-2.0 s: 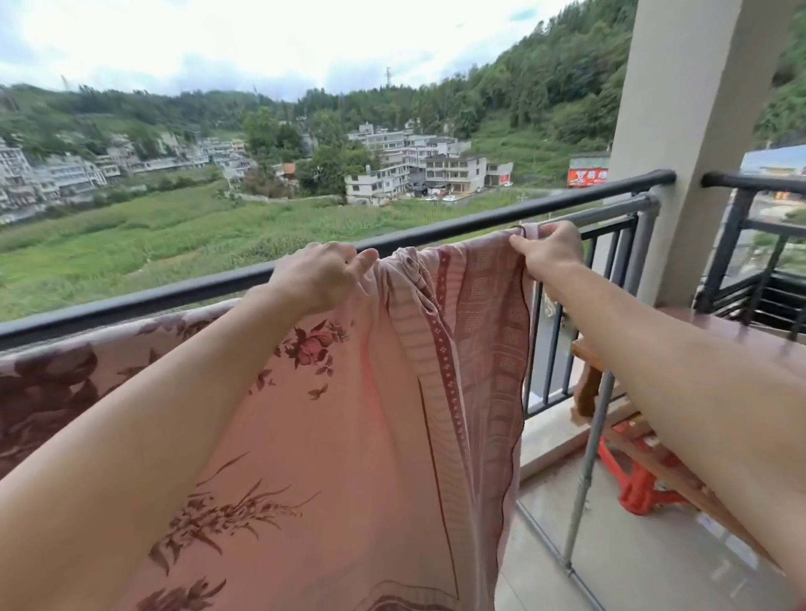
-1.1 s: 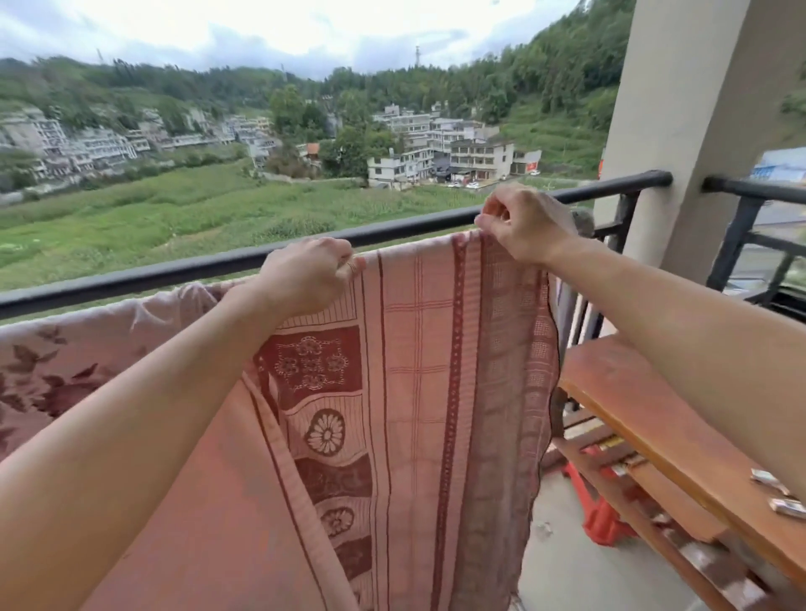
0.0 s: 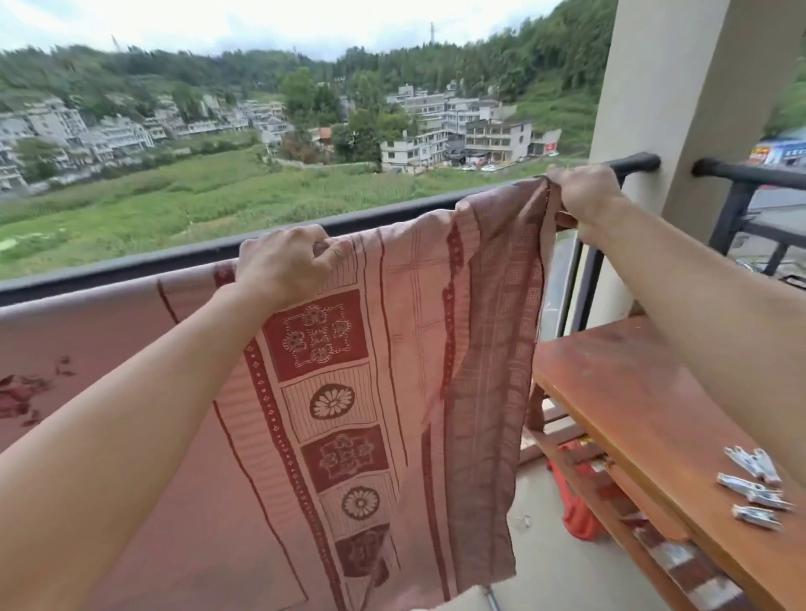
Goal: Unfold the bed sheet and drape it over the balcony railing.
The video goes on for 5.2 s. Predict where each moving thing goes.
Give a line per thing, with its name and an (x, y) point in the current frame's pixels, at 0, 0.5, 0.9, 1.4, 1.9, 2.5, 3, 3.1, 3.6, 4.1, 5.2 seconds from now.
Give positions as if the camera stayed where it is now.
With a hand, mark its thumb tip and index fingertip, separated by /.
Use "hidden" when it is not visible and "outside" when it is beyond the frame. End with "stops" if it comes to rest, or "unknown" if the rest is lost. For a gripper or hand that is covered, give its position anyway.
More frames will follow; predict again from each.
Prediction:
pink floral bed sheet: (290, 428) (323, 398) (343, 392) (356, 379) (320, 417) hidden hidden hidden hidden hidden hidden
left hand: (349, 235)/(326, 251) (361, 224)/(344, 222) (367, 220)/(364, 224) (331, 211)/(328, 228) (353, 218)/(343, 234) outside unknown
right hand: (544, 169)/(546, 183) (551, 217)/(540, 225) (537, 231)/(536, 240) (606, 190)/(597, 201) (516, 189)/(518, 170) outside outside outside unknown

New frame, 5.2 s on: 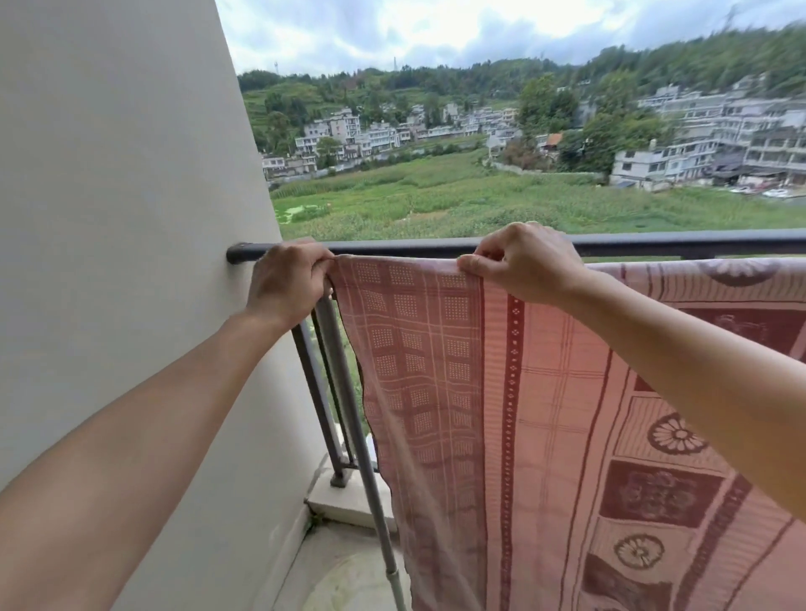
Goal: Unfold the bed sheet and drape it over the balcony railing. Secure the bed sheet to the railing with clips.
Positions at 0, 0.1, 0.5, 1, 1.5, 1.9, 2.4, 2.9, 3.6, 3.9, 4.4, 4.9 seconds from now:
pink floral bed sheet: (579, 435) (586, 474) outside outside outside outside stops
left hand: (322, 253)/(329, 253) (301, 248)/(309, 248) (309, 324)/(298, 313) (367, 429)/(356, 398) (376, 483)/(351, 468) outside unknown
right hand: (457, 252)/(478, 269) (460, 263)/(489, 286) (499, 330)/(535, 319) (611, 387)/(642, 353) outside outside unknown

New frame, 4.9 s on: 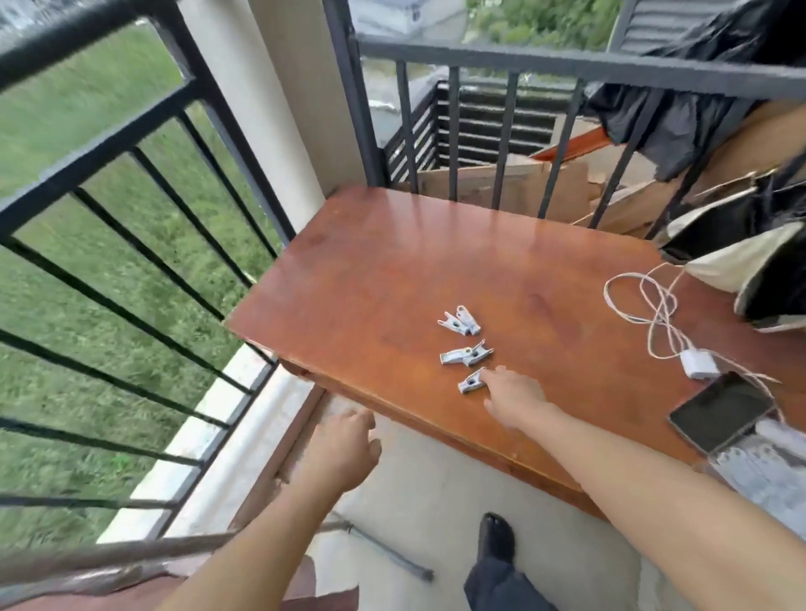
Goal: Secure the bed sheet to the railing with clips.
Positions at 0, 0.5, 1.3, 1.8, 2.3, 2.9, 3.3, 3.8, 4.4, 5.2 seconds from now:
pink floral bed sheet: (151, 595) (151, 595) (151, 595) hidden hidden hidden outside outside outside outside
pale plastic clothes clip: (472, 382) (455, 378) (220, 453) (77, 482) (128, 418) (18, 473) (99, 431) (55, 445) outside outside
left hand: (379, 434)/(375, 418) (367, 445)/(361, 434) outside unknown
right hand: (491, 395)/(483, 381) (468, 376)/(467, 367) (213, 463)/(203, 439) (65, 500)/(66, 473) (123, 428)/(126, 404) (18, 472)/(44, 459) (98, 435)/(115, 417) (68, 448)/(86, 430) (12, 462)/(56, 432) (48, 478)/(16, 418)

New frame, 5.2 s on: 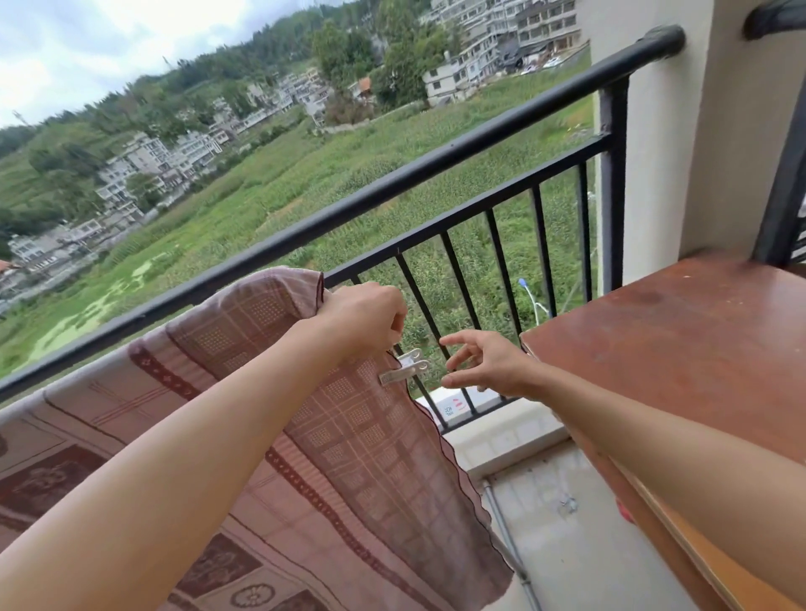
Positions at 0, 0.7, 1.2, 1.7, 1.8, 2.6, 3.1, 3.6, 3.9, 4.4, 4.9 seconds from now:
pink floral bed sheet: (264, 472) (422, 478) (422, 478) (316, 465) (310, 457) (292, 490) (279, 523) (259, 529) (262, 529) (363, 507) (363, 507)
pale plastic clothes clip: hidden outside (805, 521) (627, 461) (601, 474) (554, 467) (503, 479) (481, 483) (490, 487) stops
left hand: (390, 326)/(395, 333) (668, 472)/(662, 471) (582, 488)/(578, 489) (442, 454)/(449, 451) (441, 438)/(448, 443) (456, 463)/(452, 451) (459, 467)/(459, 461) (463, 457)/(470, 462) (465, 451)/(468, 457) (572, 455)/(571, 454) (725, 505)/(724, 504)
right hand: (442, 384)/(438, 342) outside outside (610, 471)/(629, 466) (588, 476)/(602, 478) (554, 478)/(566, 483) (507, 478)/(519, 483) (487, 482)/(491, 481) (490, 500)/(487, 463) (684, 518)/(678, 506) outside

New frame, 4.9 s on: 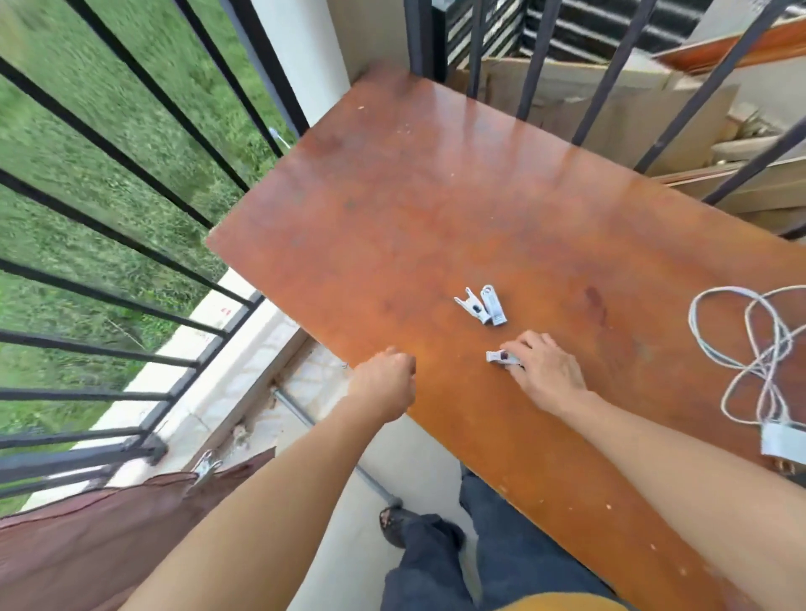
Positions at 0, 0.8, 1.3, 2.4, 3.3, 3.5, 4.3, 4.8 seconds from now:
pale plastic clothes clip: (502, 358) (412, 360) outside outside hidden hidden hidden hidden
pale plastic clothes clip: (472, 305) (480, 351) outside outside hidden hidden hidden hidden
left hand: (407, 377)/(409, 370) (400, 371)/(397, 357) outside outside unknown
right hand: (508, 363)/(503, 350) (485, 355)/(484, 342) outside outside unknown

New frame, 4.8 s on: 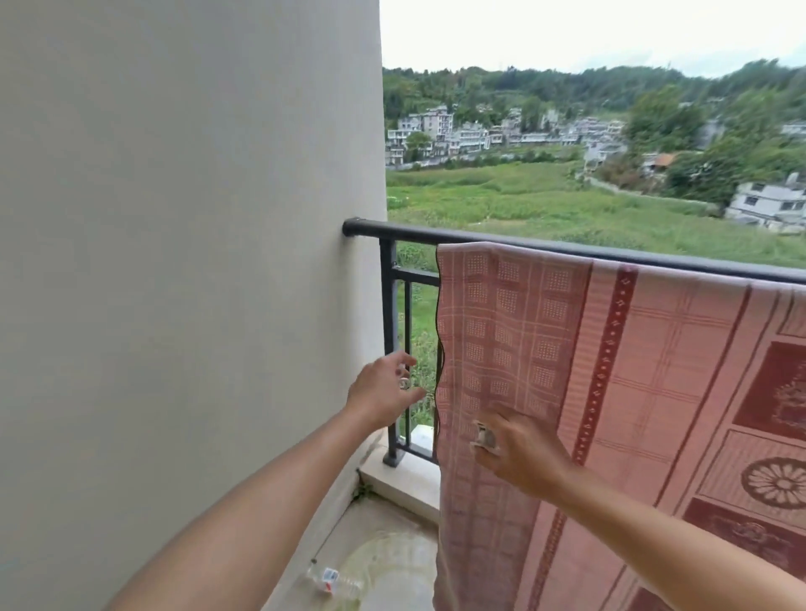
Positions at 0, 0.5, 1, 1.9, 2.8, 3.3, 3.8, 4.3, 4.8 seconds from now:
pink floral bed sheet: (630, 428) (596, 414) (572, 413) (513, 397) (446, 365) (407, 342) (407, 342) (407, 342) (460, 339)
pale plastic clothes clip: (404, 375) (421, 296) (427, 330) (428, 325) (425, 326) (402, 333) (373, 383) (397, 394) (413, 394)
pale plastic clothes clip: (485, 436) (506, 415) (492, 398) (498, 332) (463, 309) (457, 295) (446, 273) stops
left hand: (428, 389)/(415, 362) (448, 309)/(432, 306) (440, 342)/(456, 321) (448, 330)/(450, 323) (439, 321)/(443, 322) (405, 349)/(413, 327) (366, 395)/(373, 395) (384, 417)/(394, 416) (419, 389)/(419, 394)
right hand: (475, 448)/(469, 425) (474, 404)/(481, 399) (449, 395)/(456, 376) (457, 332)/(454, 312) (410, 291)/(424, 287) (407, 286)/(403, 255) (389, 369)/(394, 364) (393, 391)/(394, 392) (417, 398)/(421, 386)

